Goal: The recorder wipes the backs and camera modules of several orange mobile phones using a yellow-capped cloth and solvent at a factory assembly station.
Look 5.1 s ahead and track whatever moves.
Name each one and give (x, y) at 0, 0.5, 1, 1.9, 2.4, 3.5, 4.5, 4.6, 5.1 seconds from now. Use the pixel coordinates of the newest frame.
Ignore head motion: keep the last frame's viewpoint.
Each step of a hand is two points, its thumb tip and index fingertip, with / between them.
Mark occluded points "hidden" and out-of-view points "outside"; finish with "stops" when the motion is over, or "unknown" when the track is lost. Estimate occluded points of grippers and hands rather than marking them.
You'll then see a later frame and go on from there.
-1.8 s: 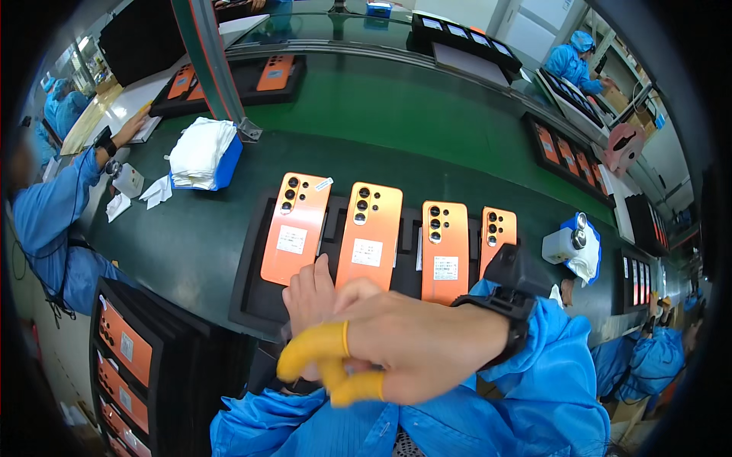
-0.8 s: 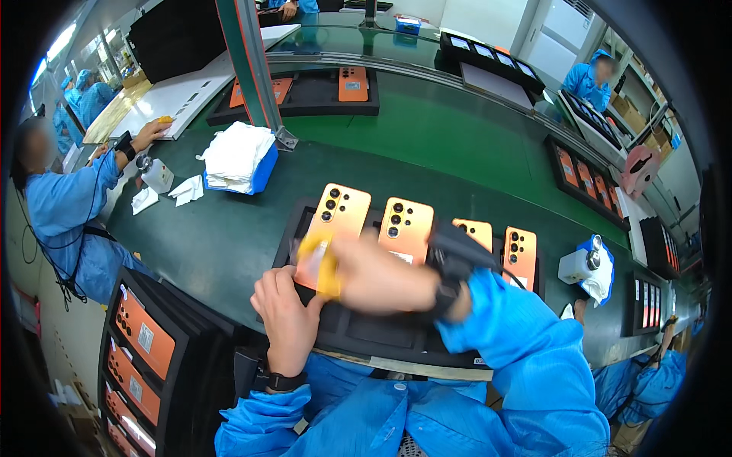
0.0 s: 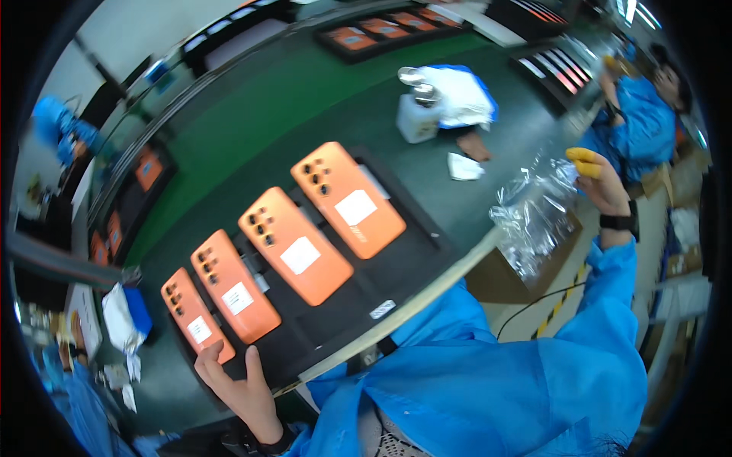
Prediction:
clear plastic protective film: (533, 217) (527, 244) (523, 239) hidden hidden hidden hidden hidden hidden
small white wiping cloth: (463, 167) (463, 167) (463, 167) (418, 96) (321, 203) (322, 190) (330, 170) (329, 187) (320, 161)
left hand: (252, 356)/(221, 345) (327, 348)/(303, 331) (359, 338)/(348, 317) (398, 279)/(383, 249) (400, 276)/(377, 239) (399, 277)/(383, 243) stops
right hand: (577, 164)/(565, 151) (545, 257)/(549, 256) (562, 178)/(564, 170) (443, 105)/(428, 97) (355, 214)/(334, 208) (365, 201)/(346, 192) (356, 198)/(348, 192) (362, 211)/(352, 204) (352, 178)/(345, 173)

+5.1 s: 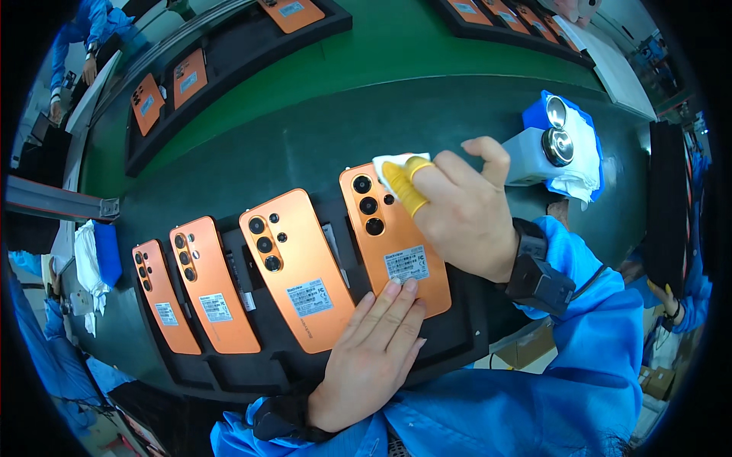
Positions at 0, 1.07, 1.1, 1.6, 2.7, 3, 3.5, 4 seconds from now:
small white wiping cloth: (390, 166) (400, 152) (403, 152) (407, 153) (285, 251) (293, 235) (289, 253) (270, 204)
left hand: (419, 344)/(420, 304) (412, 342)/(416, 301) (412, 342)/(416, 301) (413, 340)/(417, 301) (349, 358)/(333, 321) (349, 356)/(336, 322) stops
right hand: (421, 203)/(416, 193) (423, 190)/(423, 195) (426, 196)/(425, 203) (419, 192)/(422, 199) (329, 267)/(301, 259) (336, 267)/(309, 253) (338, 275)/(318, 265) (308, 225)/(308, 225)

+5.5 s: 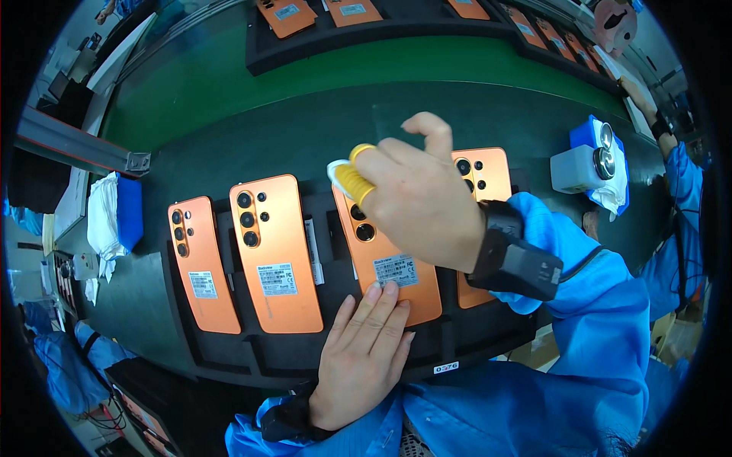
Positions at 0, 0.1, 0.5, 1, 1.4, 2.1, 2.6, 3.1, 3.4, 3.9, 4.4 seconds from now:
small white wiping cloth: (336, 173) (375, 158) (406, 209) (425, 198) (285, 228) (263, 201) (266, 234) (285, 193) (270, 246) (263, 235) (255, 203)
left hand: (404, 337)/(404, 305) (407, 336)/(408, 304) (407, 336)/(403, 306) (407, 337)/(404, 305) (367, 349)/(352, 315) (323, 337)/(302, 304) stops
right hand: (366, 198)/(366, 195) (395, 188)/(399, 188) (429, 243)/(432, 247) (444, 230)/(435, 219) (326, 242)/(299, 229) (307, 221)/(294, 216) (302, 248)/(311, 253) (315, 230)/(320, 226) (308, 270)/(305, 259) (304, 253)/(286, 246) (289, 219)/(293, 214)

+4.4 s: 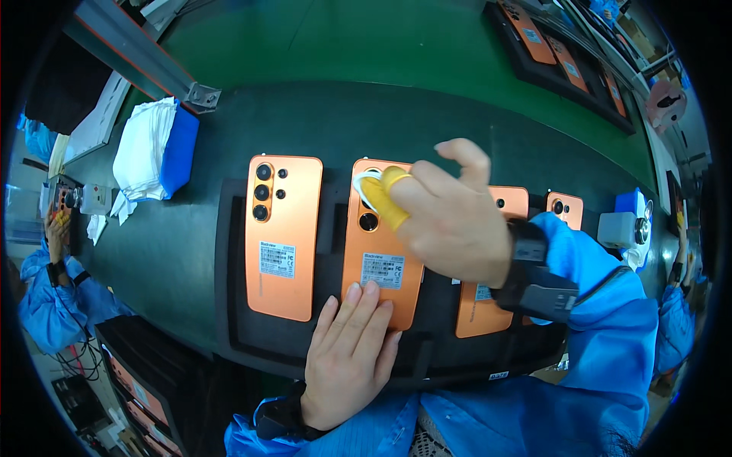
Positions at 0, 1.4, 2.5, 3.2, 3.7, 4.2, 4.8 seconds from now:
small white wiping cloth: (364, 184) (428, 176) (266, 217) (266, 206) (267, 204) (261, 187) (278, 188)
left hand: (393, 335)/(386, 304) (387, 334)/(380, 305) (319, 318)/(297, 286) stops
right hand: (401, 211)/(404, 206) (442, 221)/(443, 219) (308, 225)/(312, 229) (308, 210)/(311, 214) (309, 226)/(315, 228) (295, 204)/(298, 200) (314, 219)/(304, 210)

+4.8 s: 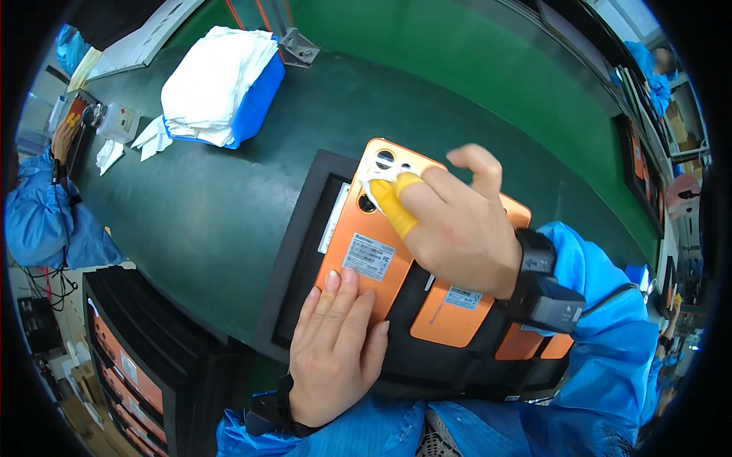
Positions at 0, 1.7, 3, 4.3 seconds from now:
small white wiping cloth: (377, 181) (391, 175) (434, 174) (435, 188)
right hand: (409, 224)/(401, 212) (422, 203)/(410, 195) (446, 233)/(435, 209) (455, 229)/(445, 204)

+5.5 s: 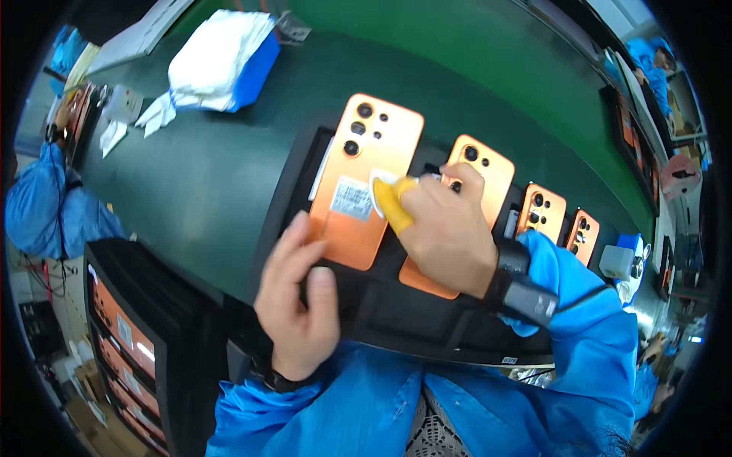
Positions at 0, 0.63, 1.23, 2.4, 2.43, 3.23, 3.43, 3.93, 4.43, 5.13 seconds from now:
small white wiping cloth: (380, 187) (304, 259) (388, 275) (467, 311) (468, 316) (540, 307) (560, 295) (585, 309) (588, 303) (588, 303)
black tray with four orange phones: (432, 249) (432, 249) (432, 249) (432, 249) (432, 249) (432, 249) (432, 249) (432, 249) (467, 255) (478, 285)
left hand: (310, 273)/(314, 246) (217, 291)/(237, 244) (221, 278)/(233, 238) (216, 260)/(229, 228) (215, 260)/(229, 228) (218, 239)/(224, 215) (211, 235)/(225, 210) (216, 226)/(227, 205) (243, 186)/(235, 190) (245, 224)/(250, 224)
right hand: (399, 222)/(392, 206) (333, 270)/(311, 259) (412, 300)/(397, 288) (492, 321)/(483, 316) (492, 326)/(482, 322) (552, 326)/(549, 315) (558, 318)/(555, 317) (583, 332)/(586, 326) (547, 317)/(560, 304) (544, 348)/(562, 330)

